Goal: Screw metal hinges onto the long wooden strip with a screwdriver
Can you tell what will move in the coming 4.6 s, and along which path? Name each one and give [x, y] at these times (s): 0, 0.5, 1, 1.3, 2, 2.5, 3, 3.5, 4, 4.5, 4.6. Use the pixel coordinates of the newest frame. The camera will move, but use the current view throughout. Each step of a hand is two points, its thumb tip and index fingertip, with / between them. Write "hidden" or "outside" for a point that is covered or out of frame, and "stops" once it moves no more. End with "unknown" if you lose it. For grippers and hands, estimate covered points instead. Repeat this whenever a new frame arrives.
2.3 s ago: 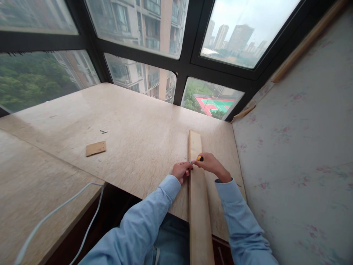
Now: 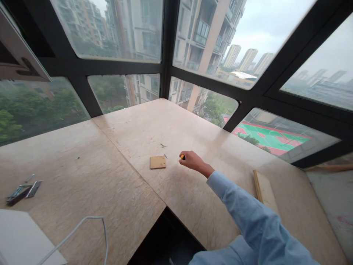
yellow and black screwdriver: [182, 157] [257, 186] outside outside outside outside outside outside outside outside outside
small metal hinge: hidden [262, 221] [271, 220] [280, 225] [275, 223] stops
right hand: [182, 161]/[180, 160] [242, 182]/[236, 168] outside outside outside outside outside outside/[347, 227] outside outside outside

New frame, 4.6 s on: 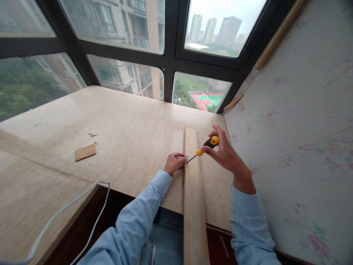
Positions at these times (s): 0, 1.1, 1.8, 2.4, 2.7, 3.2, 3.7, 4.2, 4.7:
right hand: [202, 150]/[211, 126] [195, 152]/[207, 141] [193, 153]/[202, 140] [193, 154]/[202, 142] [192, 153]/[200, 148] [194, 152]/[200, 147] [194, 153]/[197, 146] [194, 153]/[197, 145] [195, 150]/[204, 142]

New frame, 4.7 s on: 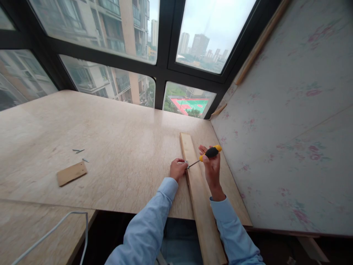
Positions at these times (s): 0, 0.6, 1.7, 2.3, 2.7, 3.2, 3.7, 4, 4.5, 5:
right hand: [203, 156]/[209, 148] [200, 157]/[207, 150] [201, 156]/[208, 151] [202, 156]/[209, 149] [202, 154]/[206, 150] [202, 155]/[205, 149] [203, 155]/[209, 145] [199, 155]/[206, 150] [201, 154]/[207, 147] [201, 154]/[214, 143]

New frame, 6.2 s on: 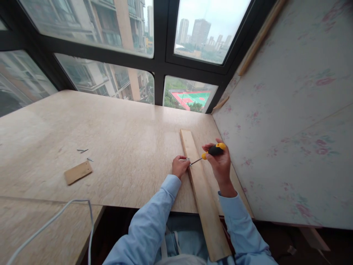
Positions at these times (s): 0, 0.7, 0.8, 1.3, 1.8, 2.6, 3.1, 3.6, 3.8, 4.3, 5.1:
yellow and black screwdriver: [209, 154] [198, 159] [196, 162] stops
right hand: [207, 153]/[216, 140] [192, 163]/[198, 166] [191, 164]/[195, 168] [191, 165]/[193, 166] [192, 166]/[193, 166] [192, 166]/[193, 167] [190, 163]/[196, 167] [192, 165]/[193, 167] stops

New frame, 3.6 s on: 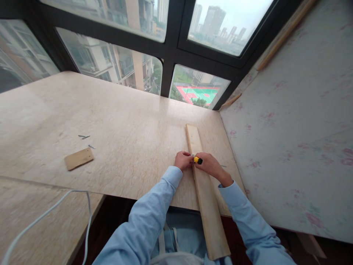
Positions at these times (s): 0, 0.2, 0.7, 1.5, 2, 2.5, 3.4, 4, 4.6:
right hand: [196, 162]/[197, 164] [197, 162]/[197, 164] [197, 162]/[198, 164] [197, 162]/[198, 164] [197, 162]/[196, 163] [197, 162]/[197, 163] [196, 159]/[196, 161] [197, 161]/[195, 158] [197, 161]/[195, 157]

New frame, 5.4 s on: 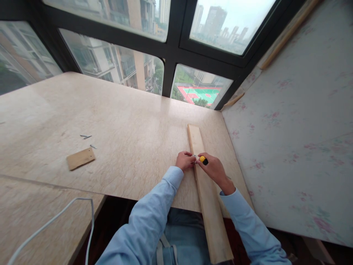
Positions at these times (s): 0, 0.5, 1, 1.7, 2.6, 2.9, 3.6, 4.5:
yellow and black screwdriver: [204, 160] [205, 160] [202, 160] [203, 161] [204, 161] [203, 161] [206, 159] [214, 174]
right hand: [197, 160]/[197, 156] [199, 161]/[197, 156] [200, 161]/[196, 157] [199, 160]/[197, 156] [199, 161]/[197, 155] [200, 162]/[196, 156] [199, 159]/[198, 154] [206, 176]/[204, 172]

